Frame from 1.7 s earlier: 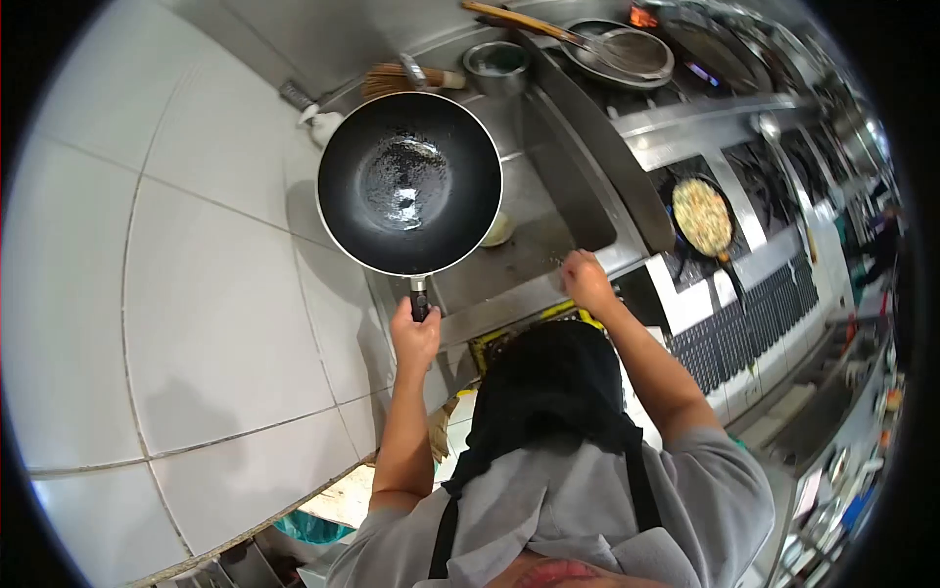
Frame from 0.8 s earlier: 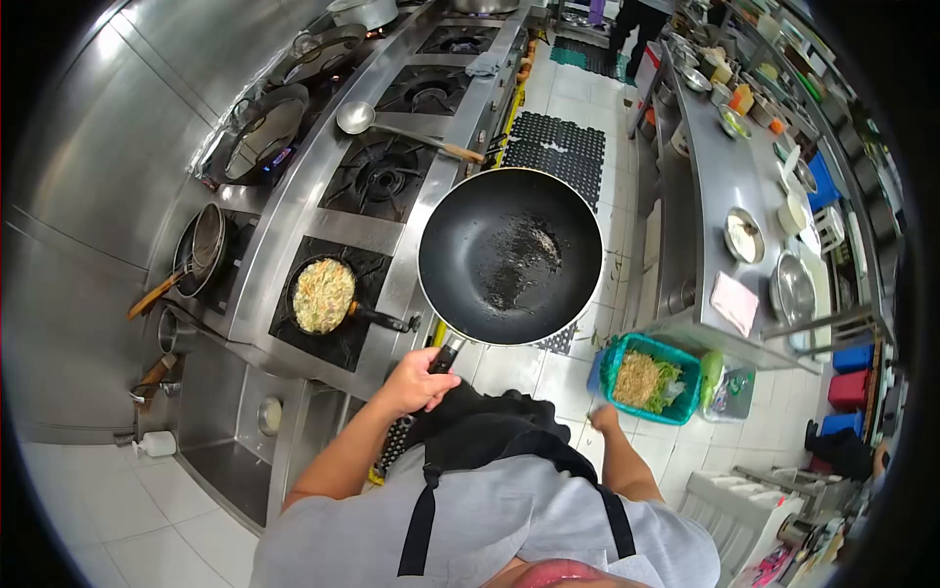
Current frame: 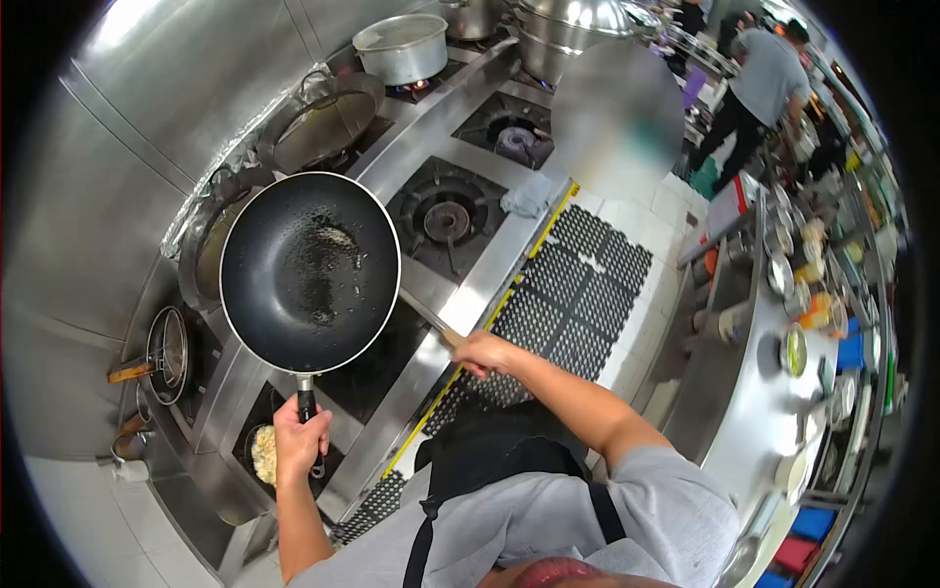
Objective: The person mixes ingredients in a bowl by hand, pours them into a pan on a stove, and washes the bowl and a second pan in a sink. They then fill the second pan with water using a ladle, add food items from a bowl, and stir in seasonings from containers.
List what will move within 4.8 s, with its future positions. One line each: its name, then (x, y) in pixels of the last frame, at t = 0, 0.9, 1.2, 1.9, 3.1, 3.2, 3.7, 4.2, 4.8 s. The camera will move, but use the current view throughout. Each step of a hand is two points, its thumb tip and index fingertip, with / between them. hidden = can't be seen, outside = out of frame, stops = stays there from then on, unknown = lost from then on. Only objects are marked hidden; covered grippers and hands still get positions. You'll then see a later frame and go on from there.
black nonstick wok pan: (310, 273) (481, 86) (478, 66) (479, 44) stops
long steel ladle with wooden grip: (417, 307) (485, 23) (460, 20) (463, 17) (459, 21) (458, 21) (494, 14) (464, 12) (468, 17)
left hand: (329, 409)/(319, 412) (516, 146)/(511, 149) (519, 111)/(515, 116) (522, 80)/(521, 84) stops
right hand: (454, 352)/(469, 363) (536, 32)/(536, 34) (505, 13)/(512, 15) outside (497, 2)/(501, 5) (497, 1)/(500, 4) outside/(542, 1) (520, 4)/(517, 2) outside

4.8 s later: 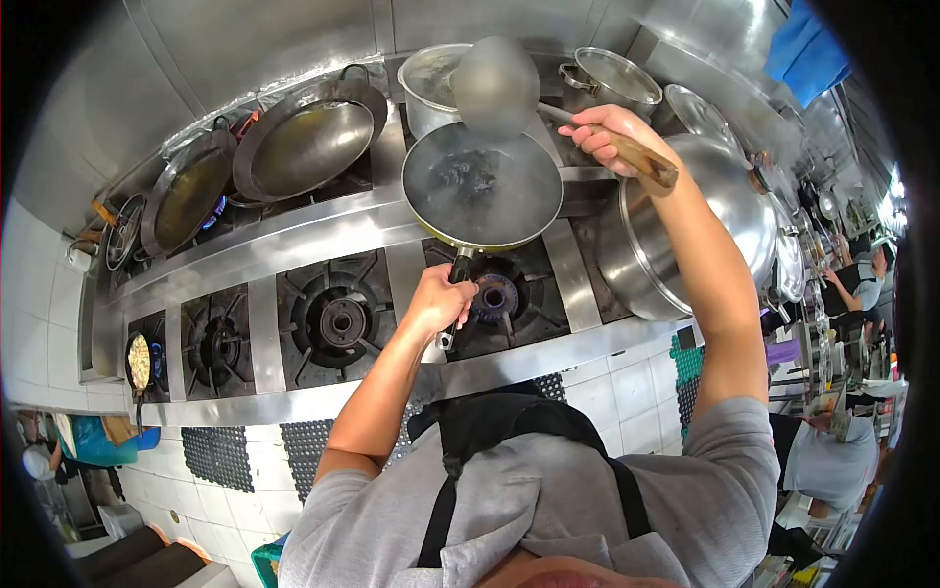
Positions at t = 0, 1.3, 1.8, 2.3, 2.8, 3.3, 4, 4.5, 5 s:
black nonstick wok pan: (482, 187) (481, 189) (480, 189) (483, 201) (494, 203) (488, 204) (498, 248) (500, 275) (503, 275)
long steel ladle with wooden grip: (555, 115) (547, 122) (558, 110) (598, 171) (541, 114) (547, 118) (579, 284) (591, 333) (594, 417)
left hand: (476, 284)/(468, 287) (478, 286)/(469, 288) (473, 286)/(465, 290) (476, 295)/(469, 296) (483, 302)/(476, 302) (470, 302)/(464, 304) (488, 339)/(480, 340) (519, 365)/(513, 366) (456, 408)/(460, 408)
right hand: (575, 114)/(572, 125) (554, 129)/(562, 141) (608, 114)/(598, 128) (656, 246)/(647, 242) (564, 147)/(578, 151) (583, 133)/(578, 143) (610, 352)/(609, 351) (613, 415)/(618, 394) (567, 499)/(575, 484)

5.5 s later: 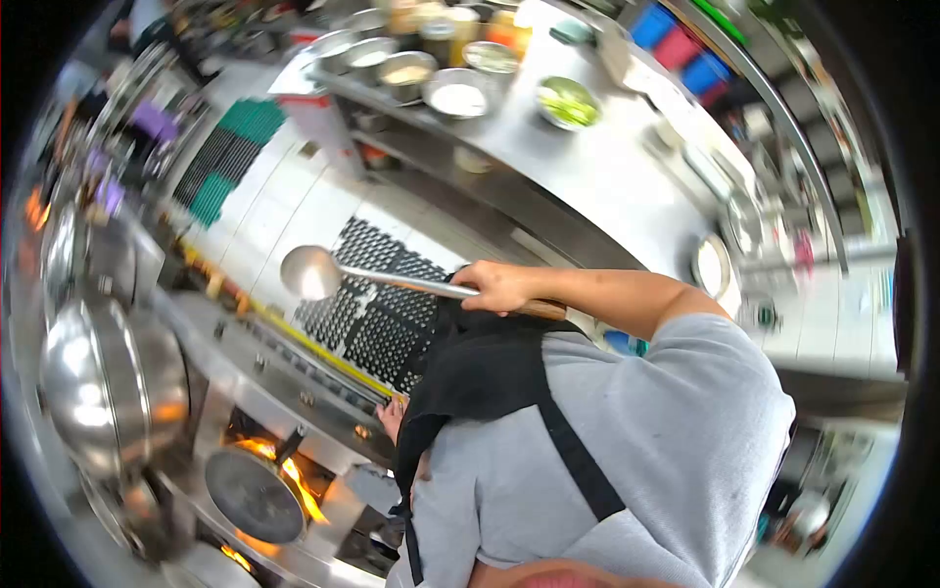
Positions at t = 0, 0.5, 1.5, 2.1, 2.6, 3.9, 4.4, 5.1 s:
long steel ladle with wooden grip: (397, 281) (439, 213) (374, 328) (396, 312) (395, 342) (407, 335) (415, 339) (427, 339)
handful of white fish balls: (549, 96) (549, 96) (549, 96) (549, 96) (549, 96) (583, 103) (572, 129) (611, 109)
left hand: (392, 396)/(394, 388) (455, 225)/(460, 241) (387, 348)/(386, 357) (406, 322)/(407, 332) (410, 350)/(411, 360) (422, 350)/(425, 362) (429, 347)/(431, 358) (440, 356)/(444, 369)
right hand: (467, 303)/(458, 290) (560, 223)/(549, 212) (544, 99)/(553, 101) (560, 123)/(553, 94) (573, 116)/(557, 96) (580, 113)/(574, 97) (574, 137)/(571, 133) (611, 104)/(594, 94)

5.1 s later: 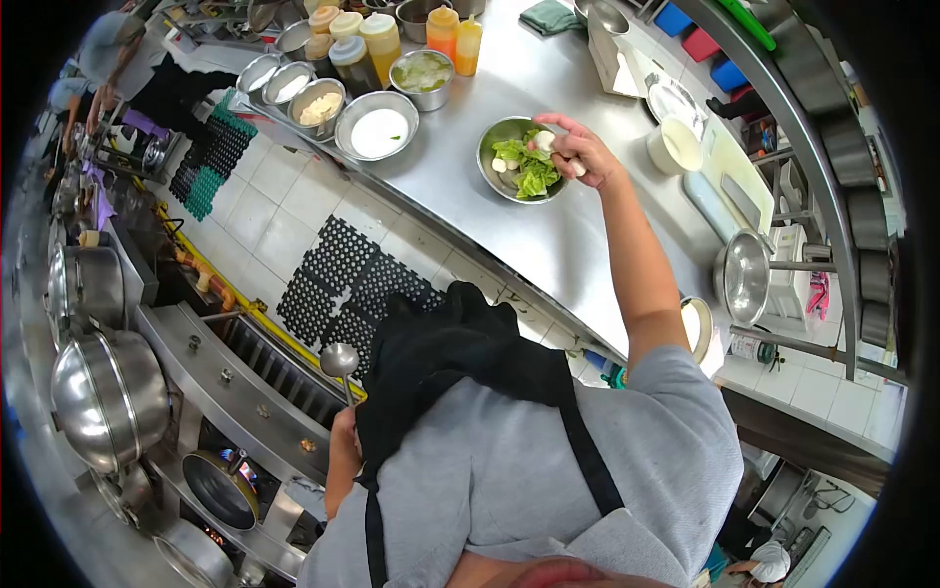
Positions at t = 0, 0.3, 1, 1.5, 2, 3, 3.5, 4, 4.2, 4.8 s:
long steel ladle with wooden grip: (347, 387) (338, 377) (347, 374) (346, 376) (338, 387) (285, 435) (250, 347) (247, 292) (241, 290) (258, 252)
handful of white fish balls: (552, 148) (510, 161) (556, 147) (519, 159) (375, 249) (162, 444) (276, 315) (370, 236) (354, 233) (341, 219)
left hand: (358, 403)/(360, 416) (352, 386)/(353, 399) (362, 385)/(364, 397) (360, 387)/(364, 396) (356, 396)/(358, 408) (297, 435)/(305, 440) (258, 342)/(260, 348) (261, 289)/(264, 295) (253, 287)/(254, 295) (266, 250)/(265, 255)
right hand: (556, 140)/(538, 122) (523, 160)/(519, 155) (560, 115)/(541, 123) (515, 161)/(516, 150) (523, 126)/(524, 122) (152, 464)/(159, 464) (244, 288)/(246, 290) (356, 230)/(358, 234) (338, 232)/(344, 234) (334, 211)/(340, 204)

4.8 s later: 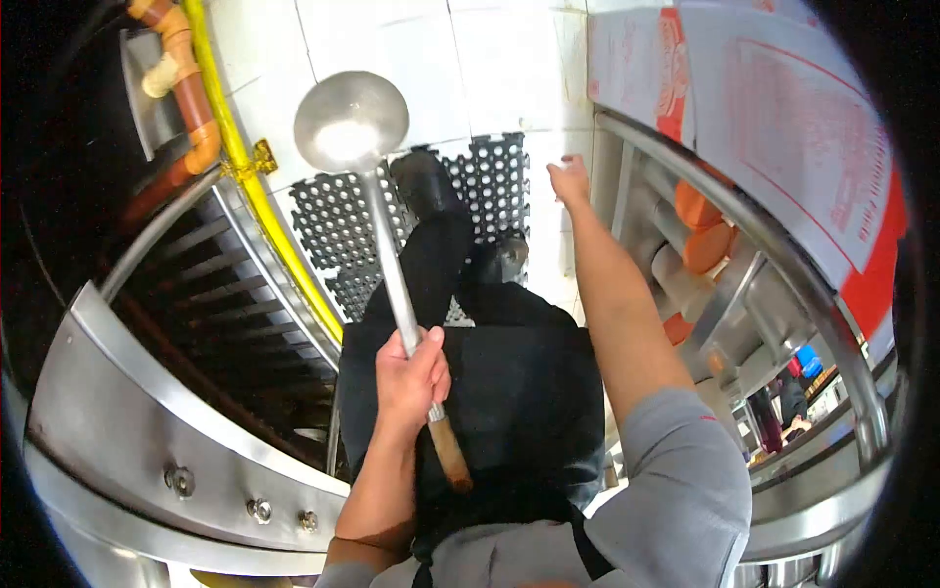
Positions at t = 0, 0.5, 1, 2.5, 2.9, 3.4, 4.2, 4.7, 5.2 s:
long steel ladle with wooden grip: (388, 259) (400, 251) (423, 503) (397, 553) (339, 530) (404, 530) outside outside outside
handful of white fish balls: (557, 222) (528, 126) (578, 566) (242, 576) stops
left hand: (438, 325)/(429, 344) (448, 324)/(438, 342) (455, 510)/(448, 531) (418, 553)/(417, 553) (365, 526)/(368, 533) (438, 532)/(432, 532) outside outside outside
right hand: (548, 166)/(563, 159) (519, 125)/(531, 113) outside outside (559, 546)/(559, 537) (616, 509)/(613, 501) (529, 491)/(532, 474) (564, 489)/(568, 488) outside

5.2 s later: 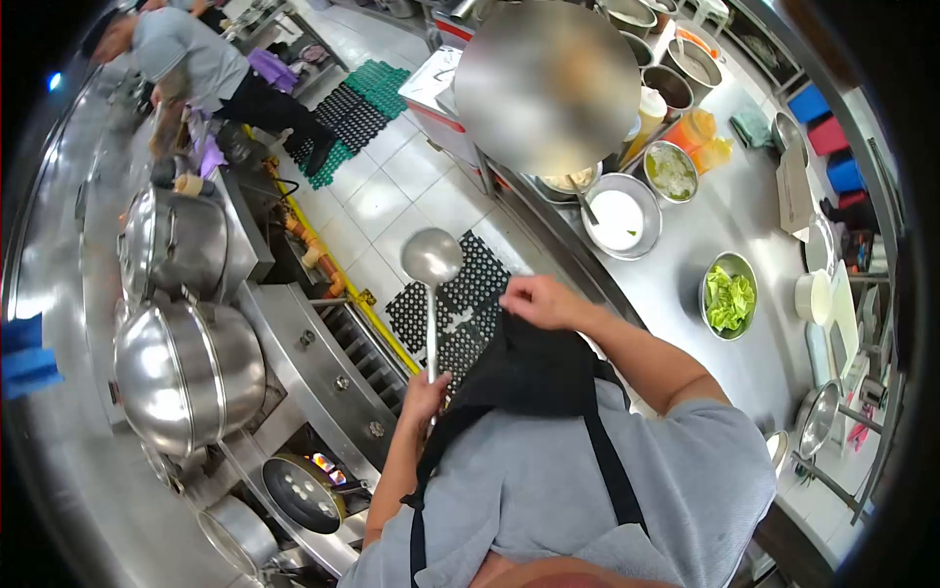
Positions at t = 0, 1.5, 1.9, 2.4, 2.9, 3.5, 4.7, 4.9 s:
long steel ladle with wooden grip: (432, 323) (397, 235) (398, 236) (401, 236) (399, 237) (400, 241) (415, 237) (413, 238)
small metal spoon: (583, 201) (580, 193) (588, 193) (589, 193) (590, 189) (595, 193) (535, 130) (530, 138)
left hand: (449, 370)/(442, 381) (396, 276)/(381, 286) (395, 276)/(381, 287) (395, 278)/(383, 286) (394, 276)/(380, 286) (392, 282)/(379, 291) (400, 287)/(383, 298) (401, 287)/(384, 300)
right hand: (505, 301)/(513, 301) (585, 203)/(585, 191) (606, 197)/(598, 191) (618, 207)/(608, 199) (611, 200)/(603, 193) (629, 212)/(619, 203) (556, 146)/(553, 137) (555, 145)/(549, 139)

